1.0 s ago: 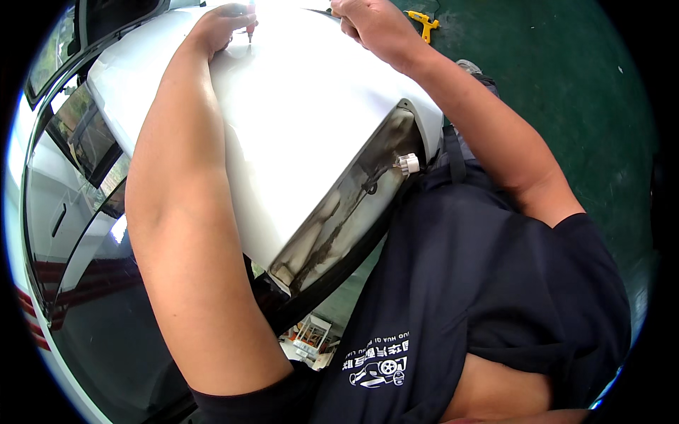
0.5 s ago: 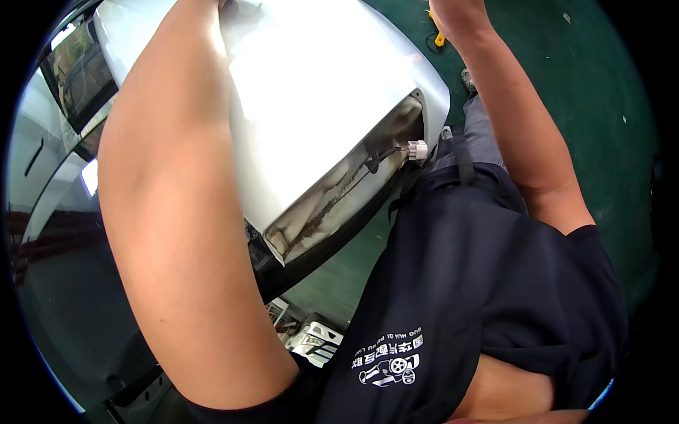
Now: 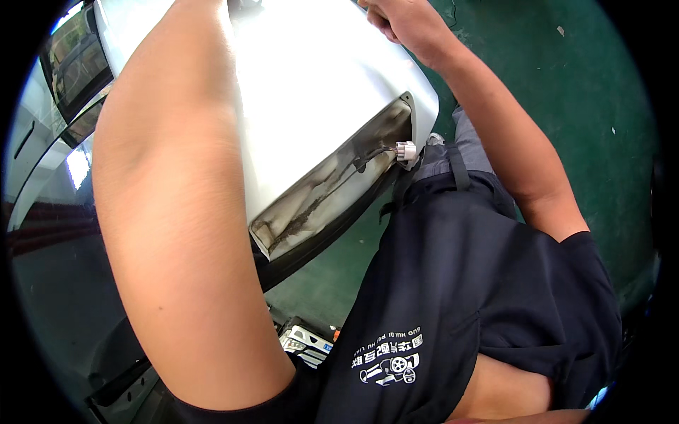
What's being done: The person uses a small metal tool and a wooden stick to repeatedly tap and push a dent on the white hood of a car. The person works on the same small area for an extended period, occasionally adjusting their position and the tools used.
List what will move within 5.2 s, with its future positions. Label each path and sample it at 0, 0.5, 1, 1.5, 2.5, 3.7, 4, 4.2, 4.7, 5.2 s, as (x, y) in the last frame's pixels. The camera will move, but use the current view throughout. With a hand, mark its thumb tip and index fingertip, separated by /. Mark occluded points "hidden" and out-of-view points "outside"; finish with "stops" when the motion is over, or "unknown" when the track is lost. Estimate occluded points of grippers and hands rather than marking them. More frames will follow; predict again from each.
small red tap-down punch: hidden hidden (467, 153) (416, 218) hidden hidden hidden hidden hidden hidden
flat wooden stick: hidden (441, 7) (481, 131) (397, 228) (308, 161) stops
long hooked metal rod with black T-handle: hidden hidden hidden (286, 175) (286, 175) (330, 243) (382, 239) (434, 241) (504, 305) (515, 379)
left hand: outside outside (471, 164)/(467, 158) (405, 201)/(418, 204) (317, 148)/(314, 150) (353, 277)/(352, 280) (368, 288)/(363, 291) (378, 286)/(371, 288) (451, 245)/(445, 242) (497, 366)/(502, 352)
right hand: outside/(375, 6) (441, 31)/(438, 48) (496, 138)/(501, 150) (438, 217)/(451, 205) (497, 249)/(498, 249) (491, 249)/(490, 250) (480, 257)/(482, 242) (515, 295)/(540, 273) (526, 362)/(541, 360) (506, 370)/(517, 369)

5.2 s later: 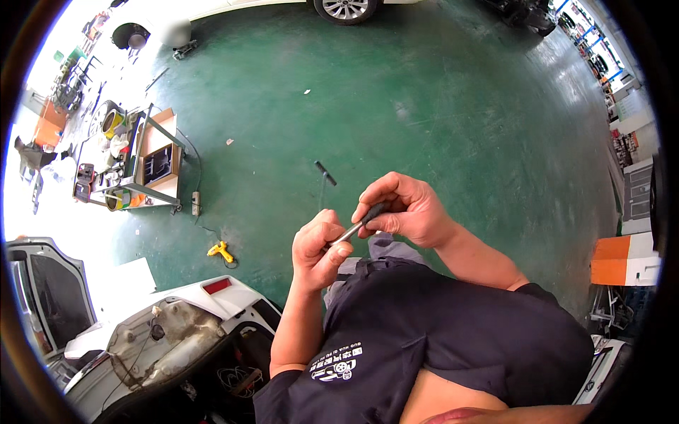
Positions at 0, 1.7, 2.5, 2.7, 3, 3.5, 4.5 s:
long hooked metal rod with black T-handle: (324, 210) (278, 271) (324, 240) (322, 235) (351, 231) (382, 223) (316, 250)
left hand: (353, 248)/(343, 244) (277, 246)/(289, 260) (290, 233)/(293, 246) (296, 208)/(302, 221) (339, 201)/(342, 208) (361, 220)/(362, 213) (311, 242)/(313, 235)
right hand: (375, 223)/(366, 200) (303, 213)/(304, 207) (327, 218)/(319, 220) (339, 206)/(326, 206) (353, 200)/(348, 202) (376, 199)/(379, 210) (338, 206)/(328, 202)

